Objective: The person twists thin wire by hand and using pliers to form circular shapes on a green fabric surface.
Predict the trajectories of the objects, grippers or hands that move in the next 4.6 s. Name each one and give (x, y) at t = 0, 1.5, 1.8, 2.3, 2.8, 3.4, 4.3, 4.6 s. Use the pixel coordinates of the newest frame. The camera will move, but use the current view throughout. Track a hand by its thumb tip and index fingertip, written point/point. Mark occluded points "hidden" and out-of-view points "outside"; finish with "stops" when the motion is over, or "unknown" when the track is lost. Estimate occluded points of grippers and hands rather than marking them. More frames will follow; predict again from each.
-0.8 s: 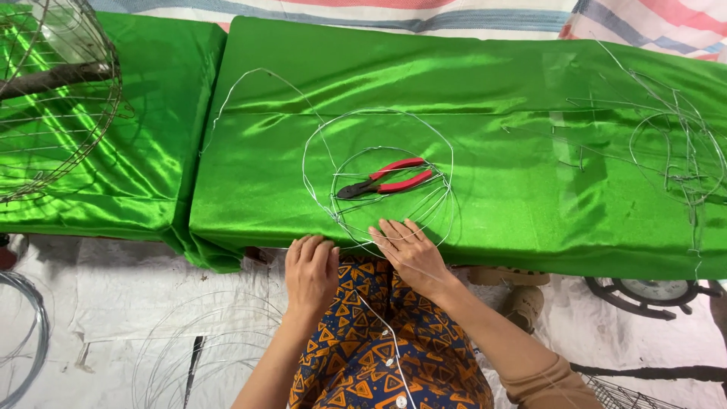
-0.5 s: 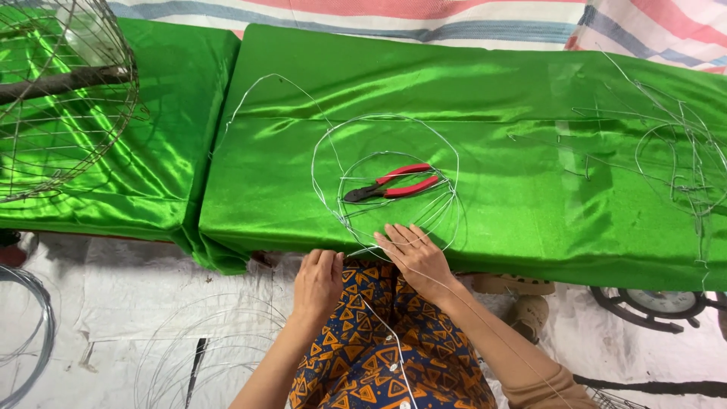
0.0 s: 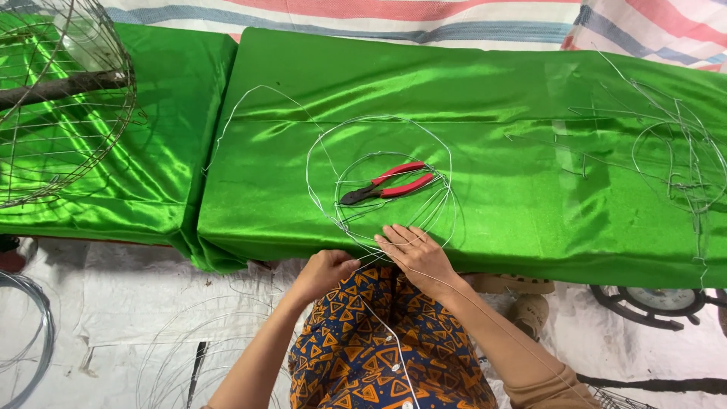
left hand: (360, 264)/(357, 266) (352, 234)/(347, 255) (348, 241)/(339, 259) (332, 254)/(330, 254) (330, 251)/(332, 253) (330, 246)/(328, 246) (335, 242)/(346, 235) (351, 221)/(349, 224)
right hand: (389, 252)/(379, 240) (390, 243)/(380, 228) (383, 250)/(375, 236) (386, 241)/(372, 230) (364, 249)/(356, 236) (352, 261)/(352, 236) (362, 243)/(358, 240) (362, 243)/(371, 251)

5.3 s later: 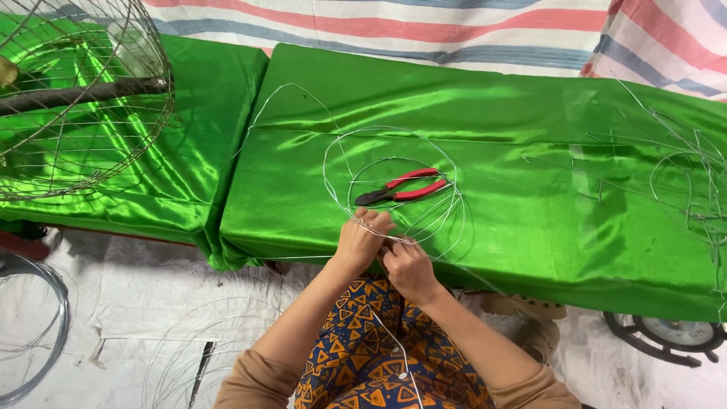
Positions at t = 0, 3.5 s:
left hand: (392, 226)/(382, 228) (322, 274)/(321, 260)
right hand: (384, 250)/(385, 255) (398, 335)/(391, 334)

